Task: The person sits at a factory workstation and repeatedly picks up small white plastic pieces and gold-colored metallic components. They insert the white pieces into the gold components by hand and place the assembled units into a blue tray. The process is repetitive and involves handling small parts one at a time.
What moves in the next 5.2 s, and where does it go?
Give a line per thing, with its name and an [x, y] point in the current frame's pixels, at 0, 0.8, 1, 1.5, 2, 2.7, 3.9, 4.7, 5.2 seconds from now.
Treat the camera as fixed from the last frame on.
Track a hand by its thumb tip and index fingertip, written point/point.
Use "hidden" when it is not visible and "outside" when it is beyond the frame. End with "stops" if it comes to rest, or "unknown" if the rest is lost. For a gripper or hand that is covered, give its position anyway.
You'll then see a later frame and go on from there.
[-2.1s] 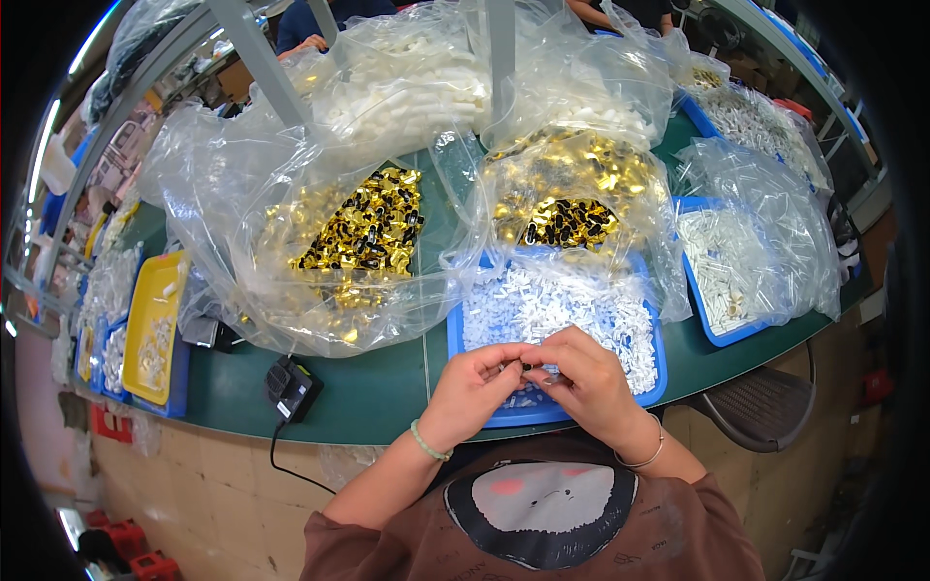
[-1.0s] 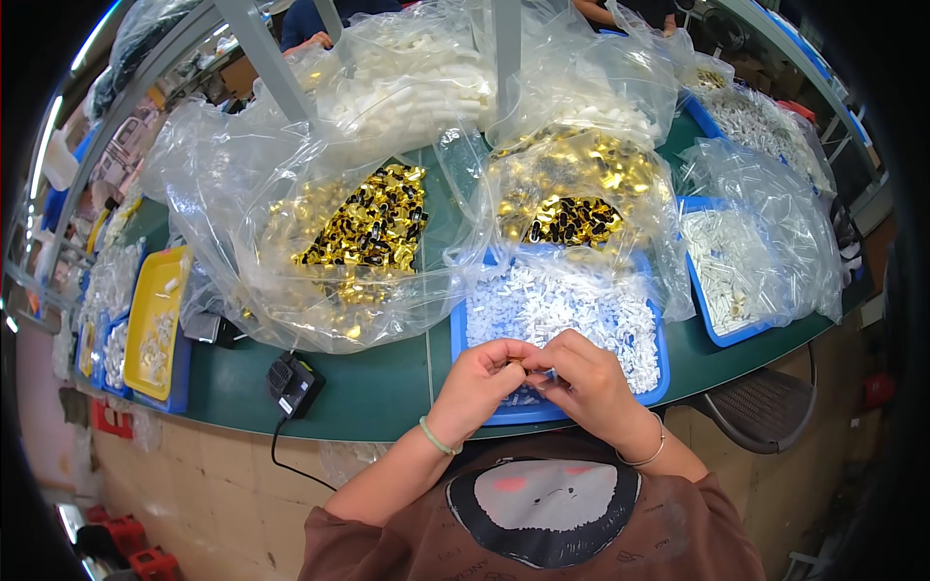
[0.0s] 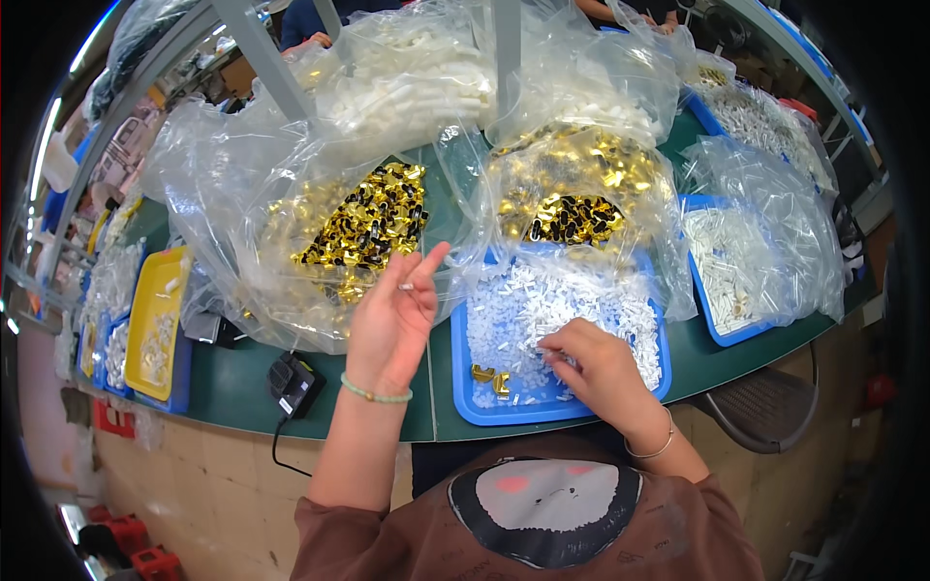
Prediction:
small gold and black component: [501, 383] [518, 354] [524, 340] [501, 332] [506, 332] [533, 339] [534, 337] [534, 345] [528, 334]
metal tweezers: hidden hidden hidden hidden [556, 374] [586, 333] [586, 347] [583, 365] [584, 359]
left hand: [395, 259]/[425, 245] [520, 362]/[529, 340] [509, 337]/[528, 328] [483, 317]/[510, 324] [486, 321]/[510, 324] [517, 340]/[534, 332] [526, 345]/[542, 328] [527, 348]/[544, 336] [515, 333]/[536, 327]
right hand: [550, 364]/[547, 348] [537, 368]/[535, 349] [536, 356]/[536, 340] [537, 384]/[540, 374] [540, 376]/[539, 366] [551, 346]/[548, 336] [556, 345]/[552, 336] [556, 347]/[549, 335] [553, 348]/[545, 328]

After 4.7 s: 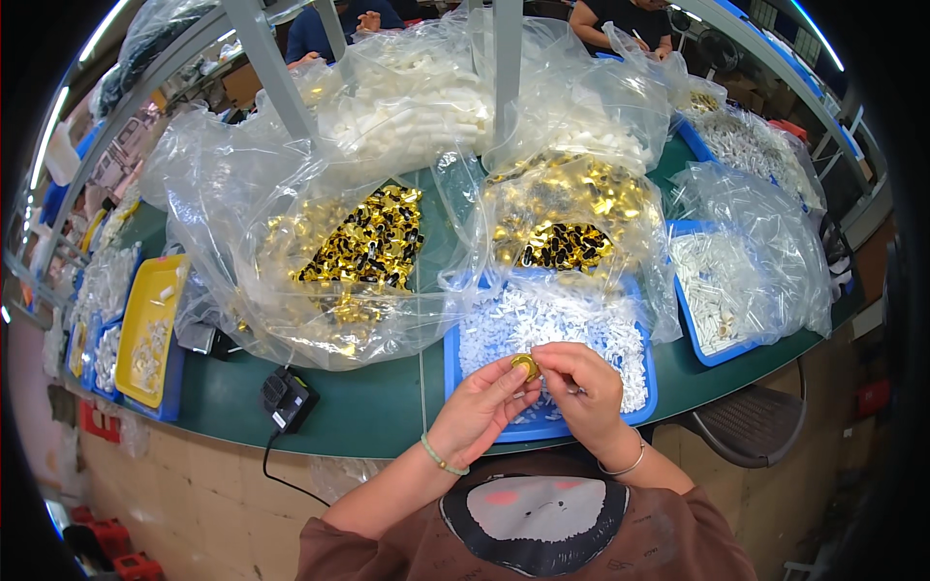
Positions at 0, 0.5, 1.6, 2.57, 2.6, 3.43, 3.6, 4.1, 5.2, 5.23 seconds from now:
metal tweezers: [571, 385] [572, 380] [560, 374] [561, 376] [561, 377] [558, 374] [558, 376] [559, 373] [588, 372] [588, 372]
right hand: [545, 368]/[539, 357] [542, 369]/[535, 350] [539, 376]/[540, 370] [541, 378]/[546, 372] [542, 377]/[547, 371] [536, 370]/[541, 366] [535, 371]/[540, 366] [534, 371]/[545, 366] [582, 358]/[569, 356] [591, 354]/[576, 354]

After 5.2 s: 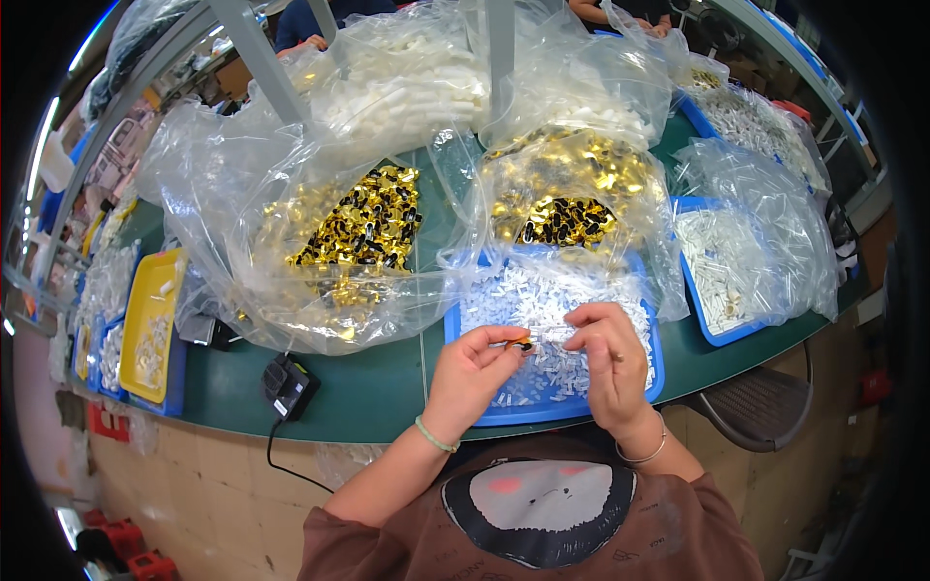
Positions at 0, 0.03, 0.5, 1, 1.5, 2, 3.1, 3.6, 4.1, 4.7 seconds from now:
small gold and black component: [519, 343] [517, 343] [500, 331] [505, 333] [507, 335] [508, 336] [515, 338] [511, 333] [517, 341] hidden
metal tweezers: [593, 352] [593, 351] [595, 352] [563, 354] [565, 358] [561, 368] [588, 361] [575, 361] [569, 368] hidden
left hand: [517, 351]/[524, 332] [516, 350]/[522, 332] [498, 336]/[508, 320] [504, 337]/[511, 321] [505, 337]/[512, 320] [505, 337]/[513, 321] [506, 335]/[518, 325] [498, 329]/[517, 318] [504, 335]/[523, 327] [450, 327]/[447, 288]
right hand: [586, 336]/[573, 335] [595, 333]/[579, 332] [574, 361]/[577, 348] [556, 361]/[556, 347] [557, 361]/[559, 349] [552, 372]/[554, 361] [573, 360]/[581, 351] [562, 366]/[569, 354] [552, 370]/[555, 359] [577, 346]/[572, 335]

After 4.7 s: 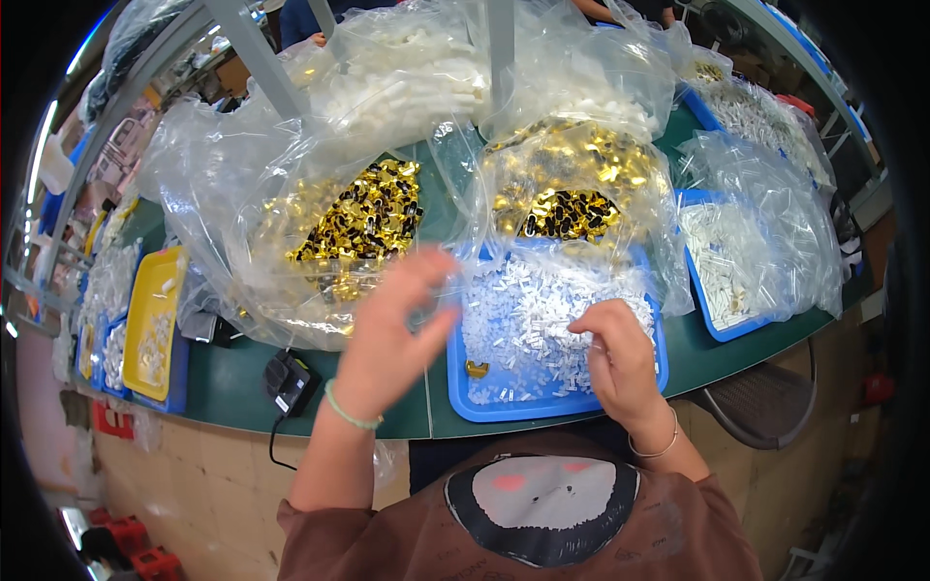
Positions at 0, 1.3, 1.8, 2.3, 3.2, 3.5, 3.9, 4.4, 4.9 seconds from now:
small gold and black component: [477, 369] [534, 347] [534, 339] [535, 338] [537, 349] [533, 342] [530, 346] [517, 334] [522, 335]
metal tweezers: hidden [579, 356] [578, 355] [572, 356] [576, 348] [577, 351] [594, 358] [594, 355] [566, 371]
left hand: [451, 322]/[448, 282] [521, 347]/[536, 332] [517, 339]/[532, 326] [520, 342]/[533, 326] [527, 349]/[541, 333] [527, 348]/[540, 332] [525, 346]/[536, 333] [514, 337]/[526, 321] [516, 338]/[527, 323]
right hand: [580, 342]/[576, 330] [548, 343]/[550, 336] [547, 344]/[548, 336] [542, 345]/[550, 342] [548, 348]/[555, 338] [551, 346]/[550, 336] [570, 339]/[560, 335] [582, 354]/[587, 349] [555, 375]/[558, 364]

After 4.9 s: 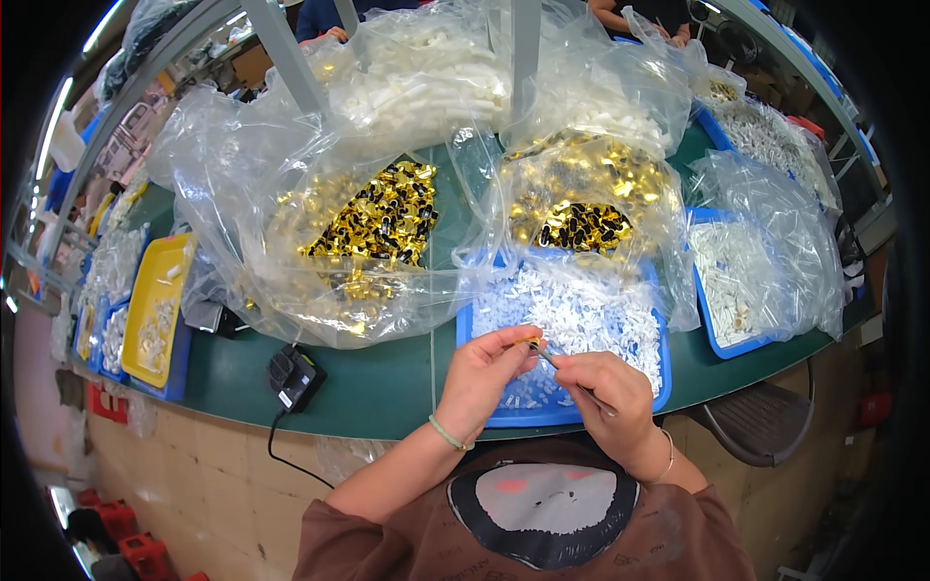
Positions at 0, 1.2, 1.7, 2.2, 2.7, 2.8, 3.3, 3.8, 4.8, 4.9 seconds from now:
small gold and black component: [530, 343] [531, 347] [528, 341] [505, 326] [502, 331] [505, 332] [529, 345] [537, 343] [543, 351] [542, 350]
metal tweezers: [574, 381] [586, 390] [581, 374] hidden hidden hidden [578, 357] [583, 361] [588, 373] [586, 372]
left hand: [525, 345]/[536, 332] [523, 348]/[538, 336] [528, 352]/[537, 330] [501, 335]/[510, 316] [487, 326]/[510, 320] [487, 325]/[508, 319] [515, 341]/[536, 332] [522, 343]/[540, 325] [534, 354]/[541, 334] [533, 355]/[540, 335]
right hand: [562, 383]/[567, 373] [572, 392]/[577, 384] [565, 374]/[572, 367] [589, 362]/[580, 354] [558, 384]/[561, 375] [555, 383]/[558, 374] [558, 361]/[558, 351] [556, 355]/[558, 343] stops

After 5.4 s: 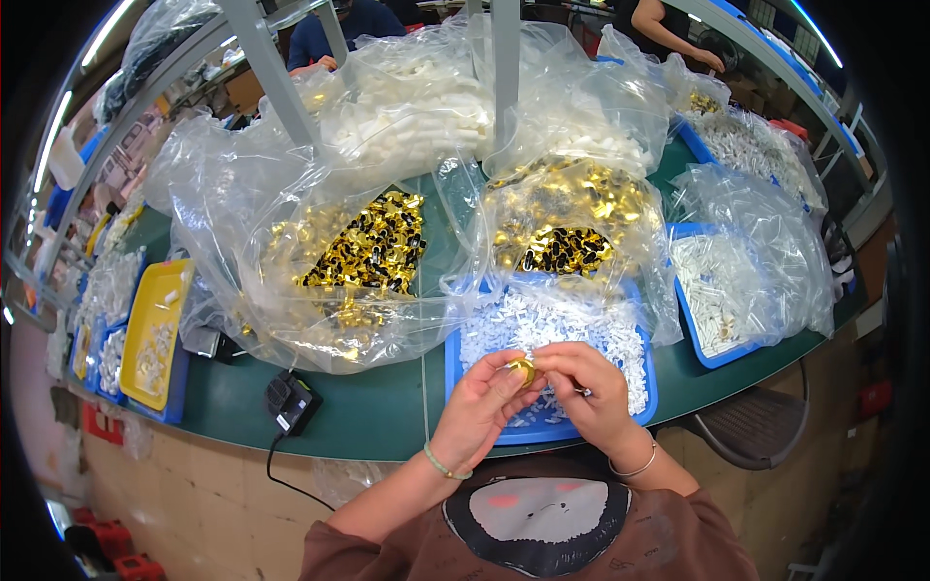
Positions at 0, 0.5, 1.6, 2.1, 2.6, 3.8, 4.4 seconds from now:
handful of gold components: hidden hidden hidden [531, 248] [508, 317] [522, 333] [511, 344]
left hand: [515, 372]/[522, 354] [479, 357]/[484, 323] [531, 303]/[521, 258] [497, 273]/[475, 243] [475, 264]/[480, 247] [500, 270]/[483, 241] [487, 266]/[481, 242]
right hand: [552, 376]/[545, 357] [591, 363]/[587, 347] [587, 233]/[574, 204] [570, 242]/[545, 209] [538, 291]/[511, 267] [587, 256]/[573, 239] [530, 310]/[511, 291]

